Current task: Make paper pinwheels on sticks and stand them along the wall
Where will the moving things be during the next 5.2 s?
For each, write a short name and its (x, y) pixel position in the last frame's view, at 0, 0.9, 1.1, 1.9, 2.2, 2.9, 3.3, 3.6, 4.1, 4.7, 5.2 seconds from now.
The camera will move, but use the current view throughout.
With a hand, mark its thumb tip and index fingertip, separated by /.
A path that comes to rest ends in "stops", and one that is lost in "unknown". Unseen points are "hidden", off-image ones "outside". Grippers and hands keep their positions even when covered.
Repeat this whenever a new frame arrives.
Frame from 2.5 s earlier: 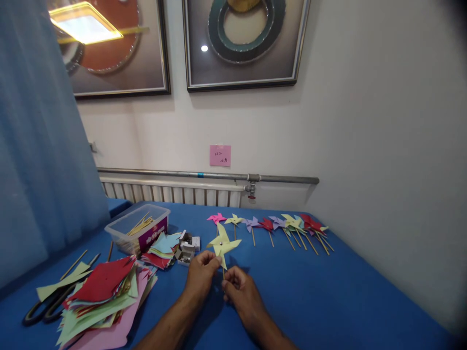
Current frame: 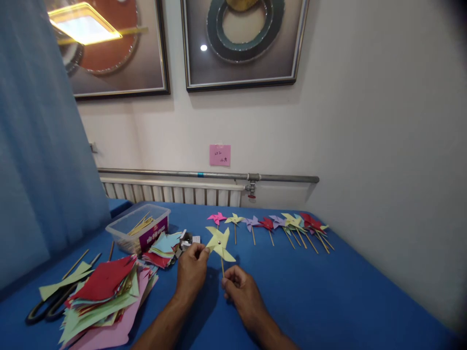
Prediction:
pale yellow paper pinwheel on a stick: (220, 243) (224, 243) (223, 243) (228, 239) (228, 240) (218, 236) (218, 236) (220, 237) (256, 213) (262, 220) (262, 220)
left hand: (208, 247)/(207, 255) (223, 260)/(219, 269) (218, 256)/(216, 266) (216, 253)/(214, 260) (228, 266)/(226, 272) (227, 261)/(222, 270) (227, 262)/(223, 270) (229, 258)/(222, 272) (232, 265)/(224, 276) (231, 270)/(226, 279) (230, 272)/(227, 280)
right hand: (222, 279)/(224, 282) (222, 277)/(226, 282) (224, 278)/(226, 282) (226, 274)/(228, 277) (226, 273)/(228, 278) (228, 279)/(227, 284) (228, 279)/(227, 284) (232, 274)/(230, 281) (268, 235)/(266, 238) (273, 240)/(272, 242) (272, 239)/(272, 242)

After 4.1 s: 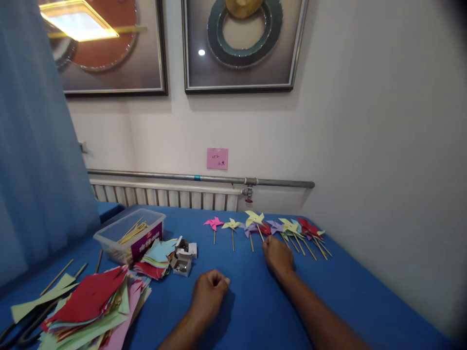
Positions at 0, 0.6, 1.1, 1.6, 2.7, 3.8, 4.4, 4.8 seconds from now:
pale yellow paper pinwheel on a stick: (255, 219) (260, 226) stops
left hand: (231, 275)/(223, 287) (230, 280)/(224, 290) (229, 283)/(225, 291) (228, 283)/(225, 292) (228, 284)/(226, 293) (231, 284)/(226, 293) (230, 287)/(228, 297) (214, 267)/(214, 281)
right hand: (266, 241)/(264, 245) (271, 246)/(270, 248) (270, 245)/(269, 248) (271, 245)/(270, 248) (271, 245)/(270, 248) (272, 246)/(271, 248) (264, 242)/(264, 246) (224, 287)/(228, 305)

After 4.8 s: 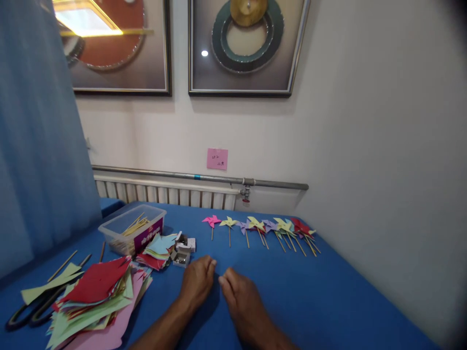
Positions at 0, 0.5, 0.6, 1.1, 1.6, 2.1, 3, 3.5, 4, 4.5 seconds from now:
red paper square: (94, 283) (94, 283) (94, 283) (94, 283) (94, 283) (94, 283) (106, 272) (107, 267) (109, 258) (116, 272)
left hand: (212, 260)/(212, 273) (214, 261)/(211, 273) (213, 260)/(210, 272) (196, 248)/(193, 255) (184, 244)/(182, 250) (180, 252)/(180, 258) (106, 287)/(106, 292) (99, 275)/(99, 272) (92, 263)/(90, 261) (116, 278)/(117, 283)
right hand: (221, 276)/(225, 292) (217, 287)/(225, 304) (216, 291)/(224, 308) (208, 303)/(218, 321) stops

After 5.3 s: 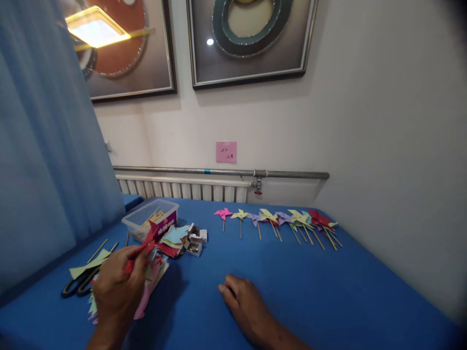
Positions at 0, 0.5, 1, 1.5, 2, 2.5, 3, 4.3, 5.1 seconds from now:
red paper square: (142, 248) (236, 259) (240, 265) (238, 261) (233, 259) (238, 264) (238, 265) (241, 267) (242, 268)
left hand: (146, 250)/(146, 249) (244, 278)/(245, 283) (227, 240)/(226, 251) (235, 252)/(228, 256) (235, 252)/(234, 253) (237, 255)/(235, 257) (229, 251)/(230, 253) (233, 262)/(242, 266) (225, 276)/(241, 267)
right hand: (220, 284)/(230, 300) (243, 256)/(240, 259) (248, 250)/(242, 250) (242, 254)/(240, 253) (245, 251)/(239, 254) (239, 256)/(234, 257) stops

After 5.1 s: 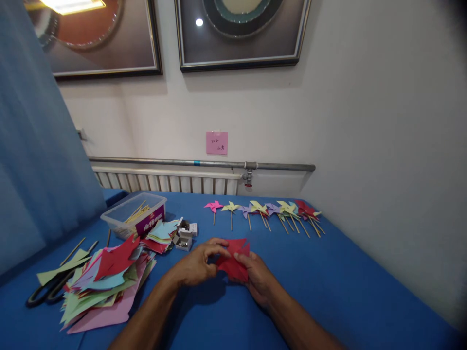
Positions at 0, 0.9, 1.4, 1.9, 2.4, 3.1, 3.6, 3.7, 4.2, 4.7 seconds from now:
left hand: (216, 270)/(233, 260) (224, 260)/(228, 263) (222, 259)/(225, 264) (221, 258)/(224, 263) (220, 243)/(218, 253) (230, 255)/(222, 259) stops
right hand: (231, 252)/(226, 249) (230, 252)/(228, 255) (229, 253)/(227, 252) (226, 256)/(224, 254) (231, 251)/(230, 253) (229, 252)/(228, 250) (244, 239)/(233, 247) (248, 237)/(235, 245) (230, 251)/(230, 252) (227, 252)/(231, 255)

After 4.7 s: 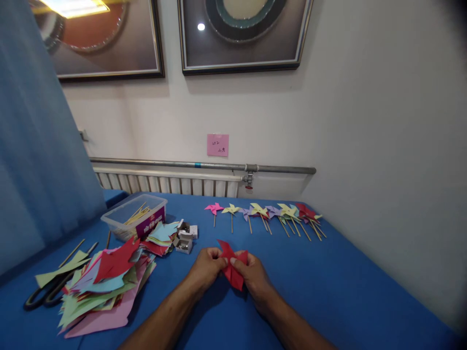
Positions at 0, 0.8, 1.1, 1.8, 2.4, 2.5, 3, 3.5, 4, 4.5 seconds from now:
red paper square: (232, 263) (228, 260) (222, 256) (228, 263) (231, 261) stops
left hand: (230, 260)/(223, 263) (225, 253)/(216, 258) (218, 249)/(212, 254) (231, 256)/(221, 260) (232, 253)/(226, 260) (230, 252)/(225, 259) (230, 259)/(221, 261) (231, 257)/(222, 262) stops
right hand: (228, 255)/(231, 259) (236, 249)/(234, 241) (231, 260)/(224, 251) (230, 258)/(233, 262) (232, 257)/(238, 237) (233, 257)/(238, 237) (229, 258)/(236, 237) (229, 256)/(228, 256) (230, 256)/(228, 256) (232, 256)/(232, 259)

